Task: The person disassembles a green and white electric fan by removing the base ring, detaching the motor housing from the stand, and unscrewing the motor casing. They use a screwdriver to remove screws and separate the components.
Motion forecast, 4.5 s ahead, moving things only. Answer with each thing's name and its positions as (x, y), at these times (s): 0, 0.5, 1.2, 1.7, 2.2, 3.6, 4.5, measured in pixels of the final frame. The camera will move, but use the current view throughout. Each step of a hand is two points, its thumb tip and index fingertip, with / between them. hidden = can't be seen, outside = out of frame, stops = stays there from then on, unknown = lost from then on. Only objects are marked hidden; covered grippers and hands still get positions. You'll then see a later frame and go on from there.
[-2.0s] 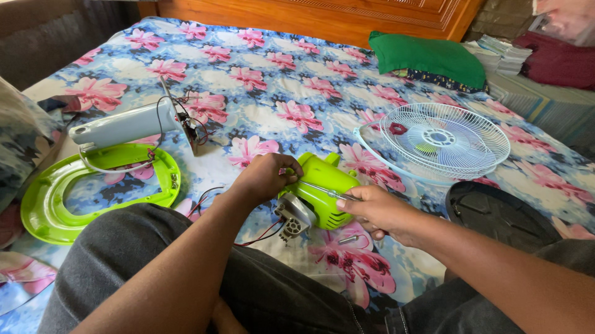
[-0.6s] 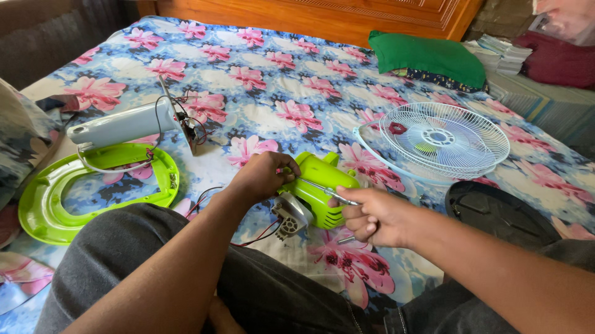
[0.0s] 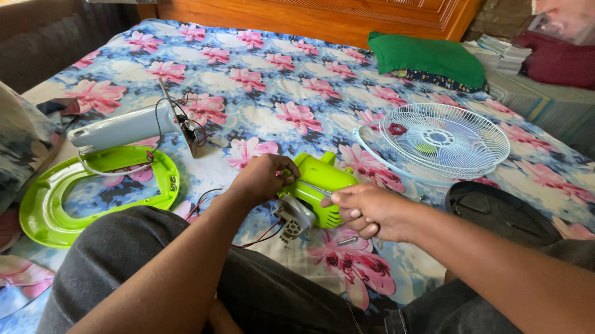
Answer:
right hand: (334, 200)/(328, 204) (333, 195)/(327, 194) (329, 203)/(322, 185) (327, 200)/(324, 189) (344, 190)/(334, 203) (333, 202)/(334, 197) (338, 195)/(336, 203)

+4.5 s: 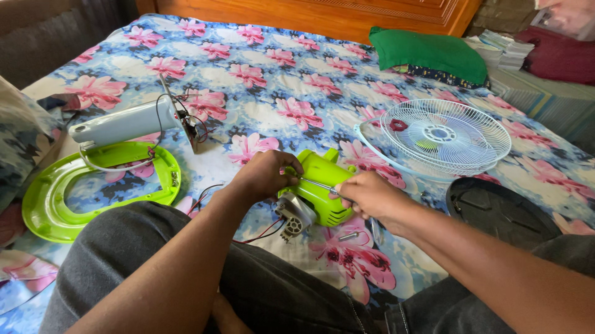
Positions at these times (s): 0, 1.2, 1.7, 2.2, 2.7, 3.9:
right hand: (338, 191)/(336, 199) (337, 192)/(351, 194) (339, 192)/(351, 195) (336, 197)/(343, 184) (337, 196)/(343, 187) (330, 191)/(336, 191)

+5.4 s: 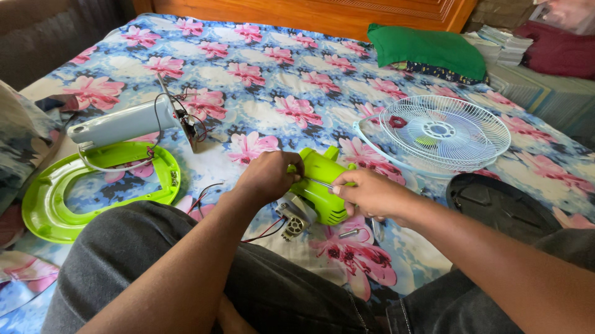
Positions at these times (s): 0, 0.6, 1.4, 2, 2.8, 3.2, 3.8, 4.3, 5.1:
green fan motor housing: (322, 186) (321, 186) (322, 186) (321, 186) (321, 188) (321, 188) (324, 187) (331, 143) (309, 200)
metal screwdriver: (331, 186) (332, 187) (335, 185) (339, 185) (346, 175) (369, 159) (380, 198) (411, 135) (360, 170)
left hand: (296, 180)/(299, 174) (296, 179)/(298, 173) (296, 179)/(301, 172) (295, 180)/(299, 175) (283, 160)/(279, 155) (254, 168)/(256, 161) (292, 163)/(289, 177) (275, 125)/(300, 150) (278, 159)/(292, 174)
right hand: (336, 191)/(334, 196) (340, 191)/(337, 196) (343, 194)/(348, 183) (343, 193)/(344, 181) (343, 187)/(348, 177) (356, 161)/(358, 169) (365, 180)/(355, 194) (401, 125)/(390, 133) (349, 178)/(344, 184)

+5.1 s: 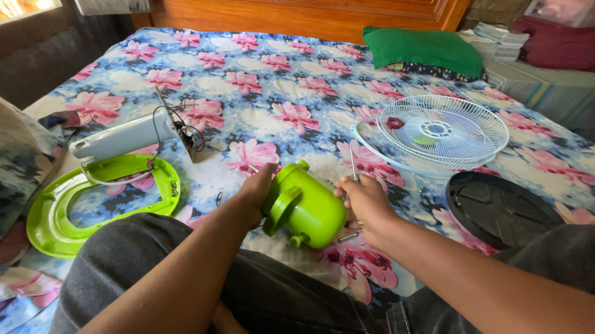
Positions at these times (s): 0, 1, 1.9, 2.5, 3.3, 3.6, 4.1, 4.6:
green fan motor housing: (305, 206) (297, 217) (296, 217) (295, 217) (291, 221) (289, 223) stops
metal screwdriver: (355, 174) (329, 185) (325, 188) (325, 188) (319, 188) (325, 193) (323, 198) (324, 198)
left hand: (274, 166)/(289, 180) (291, 174)/(288, 166) (288, 173)/(286, 167) (284, 173)/(284, 166) (289, 183)/(294, 177) stops
right hand: (344, 182)/(340, 189) (338, 193)/(335, 202) (333, 191)/(329, 199) (329, 186)/(322, 192) (324, 196)/(323, 186) (325, 183)/(325, 189) (331, 196)/(326, 211) (328, 194)/(324, 208)

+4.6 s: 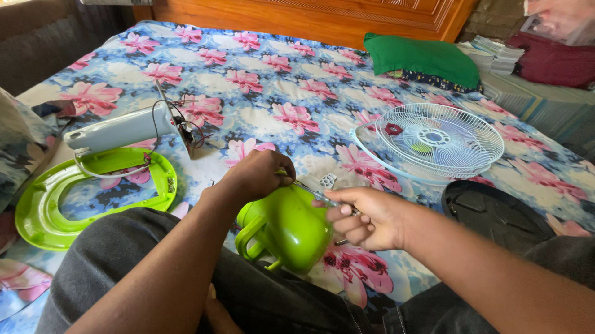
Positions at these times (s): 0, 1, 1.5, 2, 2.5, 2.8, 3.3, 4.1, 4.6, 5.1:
right hand: (330, 195)/(325, 208) (333, 203)/(336, 209) (332, 206)/(337, 220) (331, 199)/(327, 212) (326, 204)/(330, 199) (329, 195)/(333, 201) (337, 189)/(330, 213) (332, 201)/(330, 206) (327, 193)/(334, 191) (335, 199)/(329, 205)

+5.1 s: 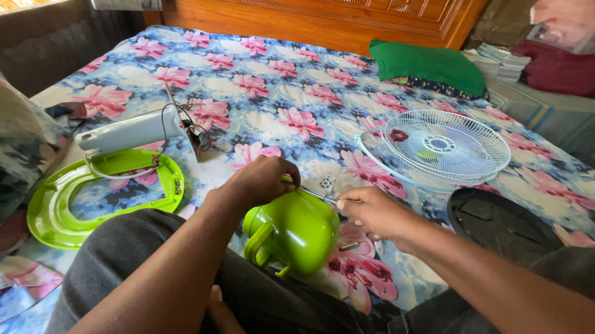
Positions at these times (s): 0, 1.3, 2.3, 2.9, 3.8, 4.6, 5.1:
right hand: (339, 205)/(333, 210) (344, 201)/(339, 187) (343, 207)/(338, 226) (339, 213)/(343, 210) (342, 209)/(341, 225) (340, 204)/(344, 211) (343, 224)/(352, 230)

